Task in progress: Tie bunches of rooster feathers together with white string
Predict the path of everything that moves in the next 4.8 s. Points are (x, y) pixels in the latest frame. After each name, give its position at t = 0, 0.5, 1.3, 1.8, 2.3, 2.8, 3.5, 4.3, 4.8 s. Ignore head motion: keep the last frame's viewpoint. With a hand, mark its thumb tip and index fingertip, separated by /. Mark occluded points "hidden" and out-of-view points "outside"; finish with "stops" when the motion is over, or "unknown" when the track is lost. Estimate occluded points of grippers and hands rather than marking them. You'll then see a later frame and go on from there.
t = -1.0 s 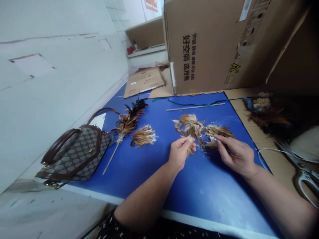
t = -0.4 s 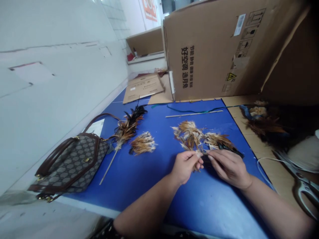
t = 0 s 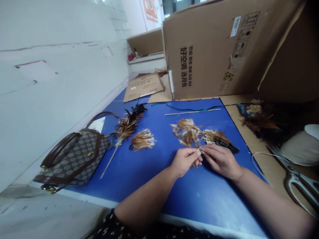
small bunch of brown and white rooster feathers: (197, 157) (192, 150) (195, 151) (198, 153) (186, 145) (189, 148) (195, 152) (196, 154) (196, 155)
left hand: (202, 152)/(201, 160) (195, 145)/(196, 149) (197, 146)/(200, 151) (200, 148)/(202, 151) (186, 138)/(188, 139) (191, 141)/(192, 144) (196, 146)/(197, 146) (198, 147)/(200, 148) (200, 149)/(202, 150)
right hand: (205, 155)/(198, 149) (211, 149)/(210, 148) (203, 148)/(202, 149) (201, 150)/(201, 156) (210, 142)/(211, 146) (211, 148)/(210, 149) (204, 150)/(201, 149) (199, 153)/(200, 157) (198, 155)/(200, 161)

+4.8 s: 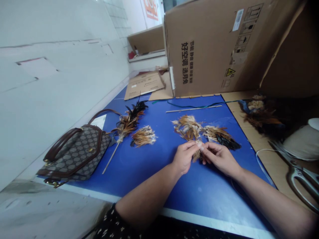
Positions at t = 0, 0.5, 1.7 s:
left hand: (202, 144)/(203, 146) (201, 143)/(202, 146) (205, 147)/(204, 154)
right hand: (200, 149)/(201, 155) (206, 145)/(203, 141) (207, 150)/(199, 144)

